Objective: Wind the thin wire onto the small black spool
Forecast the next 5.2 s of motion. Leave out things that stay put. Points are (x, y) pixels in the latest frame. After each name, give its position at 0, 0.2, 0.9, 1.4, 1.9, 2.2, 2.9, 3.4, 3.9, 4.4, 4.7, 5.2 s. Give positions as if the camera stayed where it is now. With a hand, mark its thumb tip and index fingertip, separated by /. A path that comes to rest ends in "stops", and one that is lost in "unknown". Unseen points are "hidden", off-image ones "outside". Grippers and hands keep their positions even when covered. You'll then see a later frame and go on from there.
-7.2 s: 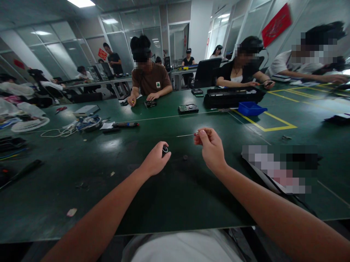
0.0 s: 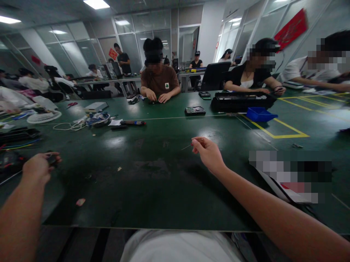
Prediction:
black cylindrical part with silver rim: (52, 159) (94, 143) (173, 150) stops
left hand: (47, 157)/(56, 155) (92, 141)/(98, 139) (175, 154)/(177, 150) (176, 154)/(178, 147) (177, 155)/(179, 148) (176, 155)/(179, 148) (176, 154)/(178, 147) stops
right hand: (192, 140)/(191, 141) (193, 140)/(191, 145) (194, 138)/(192, 145) (193, 142)/(191, 142) (194, 146)/(189, 141) (191, 146)/(186, 146) (192, 145)/(190, 148) (192, 145)/(188, 147) (198, 138)/(196, 143) (194, 140)/(193, 143) (192, 142)/(191, 146) (193, 145)/(190, 141)

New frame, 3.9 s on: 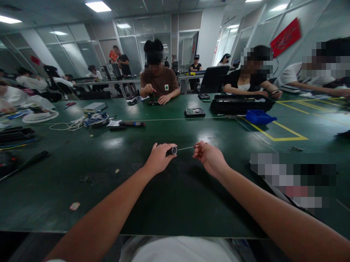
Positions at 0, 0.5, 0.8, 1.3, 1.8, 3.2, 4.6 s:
thin red-handled screwdriver: (192, 147) (190, 148) (189, 148) (189, 151) (191, 147) (193, 146) (198, 142)
black cylindrical part with silver rim: (172, 151) (173, 152) (172, 152) (172, 152) (173, 150) (172, 152) (181, 154)
left hand: (175, 155)/(177, 147) (176, 157)/(178, 148) (176, 156)/(177, 147) (175, 156)/(177, 148) (176, 154)/(178, 145) (175, 157)/(177, 148) (183, 157)/(183, 154)
right hand: (198, 140)/(196, 145) (195, 141)/(193, 145) (192, 144)/(191, 148) (193, 147)/(191, 143) (197, 140)/(193, 145) (199, 141)/(196, 143) (206, 137)/(202, 140)

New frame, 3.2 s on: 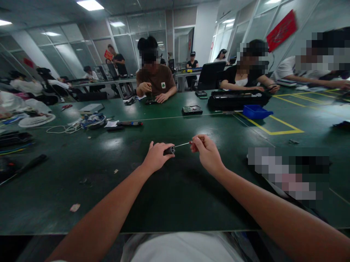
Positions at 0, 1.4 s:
black cylindrical part with silver rim: (170, 151) (179, 152)
left hand: (173, 155)/(174, 146) (181, 154)/(181, 152)
right hand: (195, 138)/(192, 141) (202, 134)/(199, 137)

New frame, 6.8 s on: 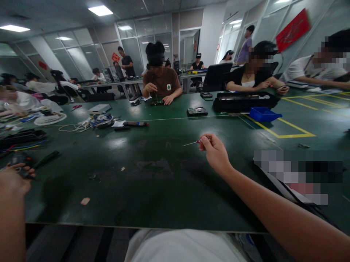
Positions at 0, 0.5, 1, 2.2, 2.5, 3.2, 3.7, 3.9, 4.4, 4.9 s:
thin red-handled screwdriver: (196, 142) (196, 143) (194, 147) (192, 145) (192, 146) (193, 149) (193, 148) (192, 145) (193, 146) (195, 146)
black cylindrical part with silver rim: hidden (62, 156) (143, 138) (174, 148) stops
right hand: (202, 137)/(200, 140) (201, 138)/(199, 141) (197, 140)/(196, 145) (197, 141)/(195, 144) (196, 143)/(195, 146) (197, 142)/(194, 145) (198, 143)/(197, 143) (198, 140)/(197, 142) stops

